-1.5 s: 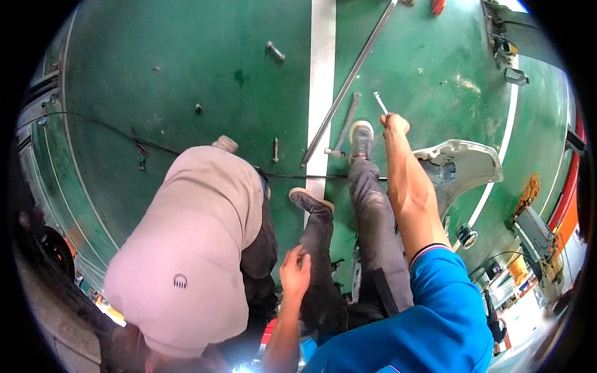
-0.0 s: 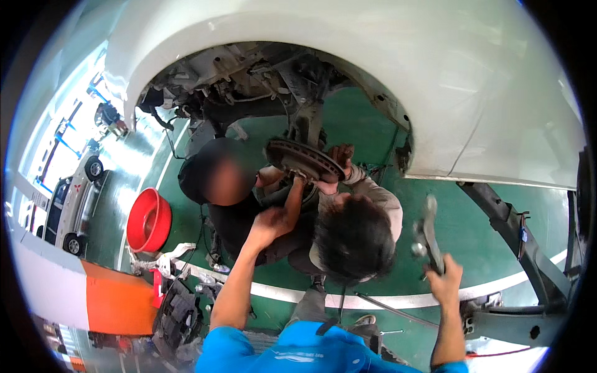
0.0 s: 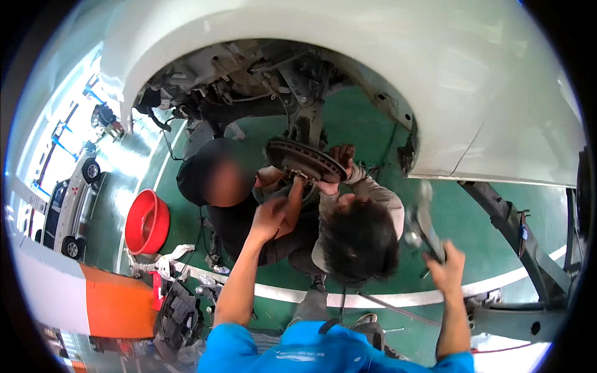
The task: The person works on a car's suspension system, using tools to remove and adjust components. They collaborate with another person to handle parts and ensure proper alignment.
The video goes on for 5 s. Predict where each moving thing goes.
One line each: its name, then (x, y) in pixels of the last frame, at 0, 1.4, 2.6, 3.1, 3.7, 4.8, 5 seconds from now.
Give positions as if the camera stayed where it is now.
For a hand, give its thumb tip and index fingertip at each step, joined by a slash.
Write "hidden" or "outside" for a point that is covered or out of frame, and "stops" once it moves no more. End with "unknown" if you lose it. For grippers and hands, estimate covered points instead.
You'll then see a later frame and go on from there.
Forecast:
ball-peen hammer with blue and black handle: (429, 233) (326, 119) (329, 94) (322, 103) (283, 125) (302, 138) (305, 142)
brake disc and steering knuckle assembly: (306, 159) (299, 159) (297, 158) (297, 160) (309, 164) (293, 163) (293, 163)
left hand: (288, 212)/(287, 207) (313, 162)/(306, 151) (310, 159)/(303, 151) (310, 160)/(303, 152) (296, 165)/(296, 160) (290, 109)/(281, 97) (296, 83)/(285, 65)
right hand: (425, 259)/(437, 254) (333, 127)/(352, 117) (336, 109)/(354, 103) (328, 128)/(336, 133) (284, 118)/(281, 125) (297, 140)/(296, 148) (296, 145)/(297, 153)

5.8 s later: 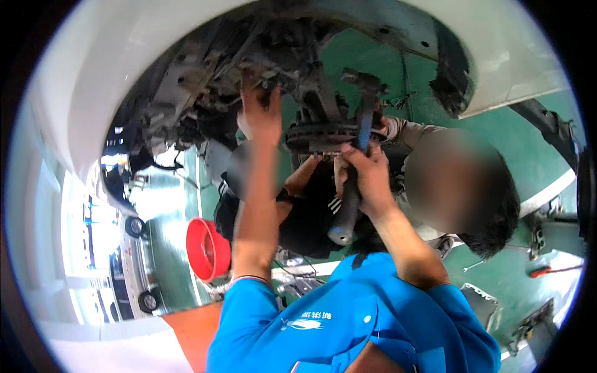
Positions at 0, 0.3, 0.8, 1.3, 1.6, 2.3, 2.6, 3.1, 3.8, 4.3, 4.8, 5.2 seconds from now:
ball-peen hammer with blue and black handle: (361, 145) (374, 150) (387, 131) (381, 140) (372, 153) (368, 134) (370, 132) (367, 131) (368, 129) (323, 127) (316, 120) (324, 124)
thin metal punch: hidden hidden hidden hidden (287, 93) hidden hidden hidden hidden (271, 62) (281, 65) (277, 64)
brake disc and steering knuckle assembly: (328, 137) (333, 136) (340, 133) (338, 136) (288, 142) stops
left hand: (276, 94)/(248, 81) (295, 161)/(281, 157) (311, 163)/(294, 164) (298, 158)/(310, 160) (286, 113)/(282, 104) (292, 78)/(293, 66) (292, 71)/(292, 56) (289, 72)/(301, 76) (265, 61)/(275, 69) (267, 70)/(283, 84) (277, 73)/(292, 93) (278, 73)/(292, 96)
right hand: (346, 145)/(346, 148) (358, 158)/(359, 159) (375, 167)/(381, 166) (375, 172)/(381, 161) (359, 161)/(360, 164) (351, 144)/(355, 145) (352, 146)/(356, 146) (350, 143)/(354, 144) (352, 137)/(354, 138) (313, 121)/(315, 130) (306, 112)/(310, 121) (315, 116)/(318, 126)

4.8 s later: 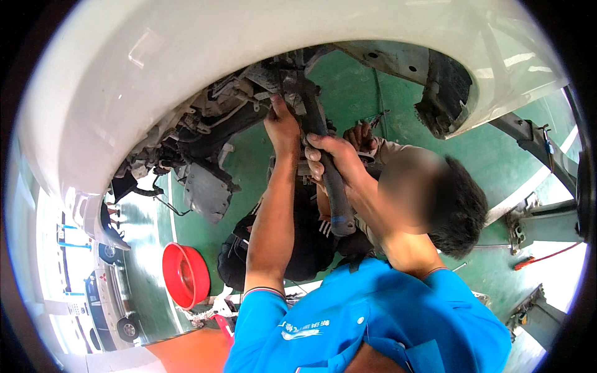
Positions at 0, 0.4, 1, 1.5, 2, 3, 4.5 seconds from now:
ball-peen hammer with blue and black handle: (322, 145) (329, 148) (323, 149) (318, 140) (331, 134) (314, 126) (353, 89)
thin metal punch: (281, 85) (279, 84) (279, 80) (280, 82) (278, 83) (276, 84) (317, 114)
left hand: (277, 94)/(290, 114) (280, 93)/(292, 118) (274, 91)/(287, 112) (280, 94)/(286, 111) (279, 96)/(285, 113) (275, 96)/(285, 111) (314, 133)/(312, 138)
right hand: (313, 136)/(315, 146) (319, 140)/(323, 150) (311, 144)/(310, 149) (306, 136)/(308, 141) (317, 137)/(320, 142) (302, 123)/(301, 131) (370, 110)/(378, 89)

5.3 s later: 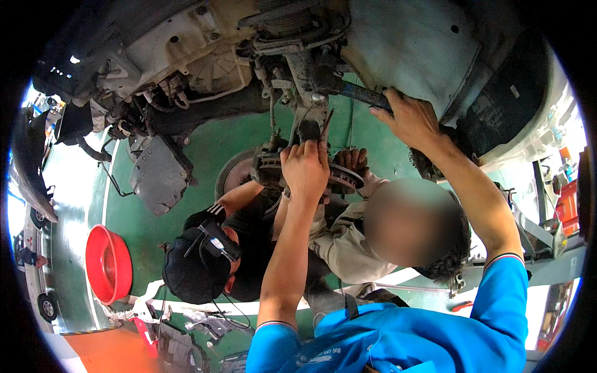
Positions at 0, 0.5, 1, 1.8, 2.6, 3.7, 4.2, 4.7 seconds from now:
ball-peen hammer with blue and black handle: (366, 95) (370, 88) (355, 142) (363, 111) (358, 129) (375, 148) (474, 242) (459, 288)
thin metal punch: (327, 124) (328, 124) (327, 124) (327, 131) (319, 157) hidden (307, 134) (292, 182)
left hand: (321, 143)/(314, 150) (322, 148)/(316, 149) (322, 148)/(316, 149) (322, 148)/(317, 149) (320, 144)/(314, 146) (311, 147)/(304, 148) (306, 153)/(297, 153) (294, 200)/(301, 203)
right hand: (373, 111)/(388, 94) (368, 119)/(387, 109) (362, 122)/(380, 106) (363, 128)/(384, 121) (361, 129)/(375, 109) (399, 178)/(407, 152) (489, 271)/(493, 247) (458, 297)/(454, 298)

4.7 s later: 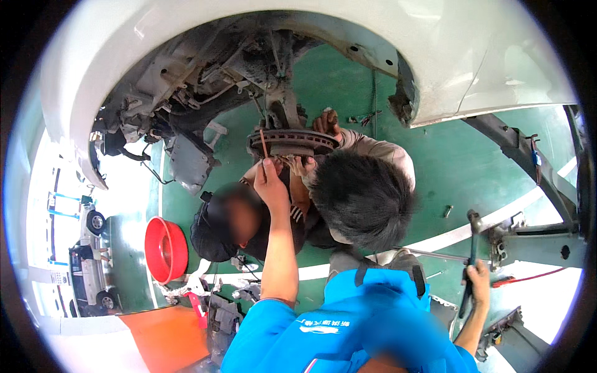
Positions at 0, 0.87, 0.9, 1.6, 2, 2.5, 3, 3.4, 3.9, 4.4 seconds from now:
ball-peen hammer with blue and black handle: (472, 256) (427, 260) (429, 260) (408, 255) stops
thin metal punch: (264, 145) (278, 189) (278, 189) (314, 220) (331, 233) (357, 259) (357, 254) (357, 260) stops
left hand: (266, 159)/(277, 162) (276, 203)/(277, 200) (276, 204)/(278, 201) (315, 261)/(317, 268) (293, 223)/(293, 223) (265, 107)/(264, 103) (263, 106)/(262, 101) (263, 103)/(264, 98) (263, 111)/(261, 105) (272, 105)/(271, 94)
right hand: (468, 268)/(466, 268) (424, 272)/(426, 271) (426, 272)/(428, 272) (310, 247)/(304, 252) (326, 239)/(327, 240) (357, 263)/(358, 263) (359, 258)/(360, 258) (359, 263)/(359, 262) stops

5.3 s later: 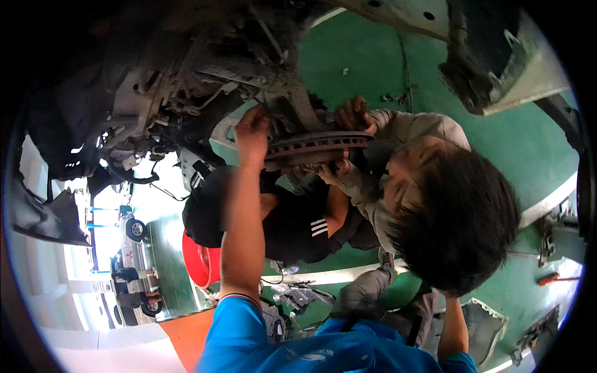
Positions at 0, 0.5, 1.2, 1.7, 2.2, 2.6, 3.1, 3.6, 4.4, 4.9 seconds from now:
thin metal punch: (437, 271) (449, 271) hidden hidden hidden hidden hidden hidden hidden hidden
brake disc and steering knuckle assembly: (315, 149) hidden hidden (314, 145) (286, 131) (309, 145) (305, 148) (313, 151) (300, 153) (297, 155)
left hand: (265, 118)/(263, 106) (366, 132)/(363, 120) (328, 119)/(319, 114) (287, 178)/(288, 172) (311, 165)/(325, 156) (305, 167)/(321, 152) (311, 165)/(328, 153) (318, 163)/(328, 154) (287, 109)/(289, 109) (282, 114)/(285, 108)
right hand: (444, 268)/(442, 270) (446, 281)/(445, 283) (447, 263)/(447, 265) (527, 206)/(519, 175) (294, 117)/(285, 116) (301, 115)/(307, 106) (291, 112)/(285, 109) (303, 113)/(300, 103) (302, 115)/(308, 104) (301, 122)/(303, 107)

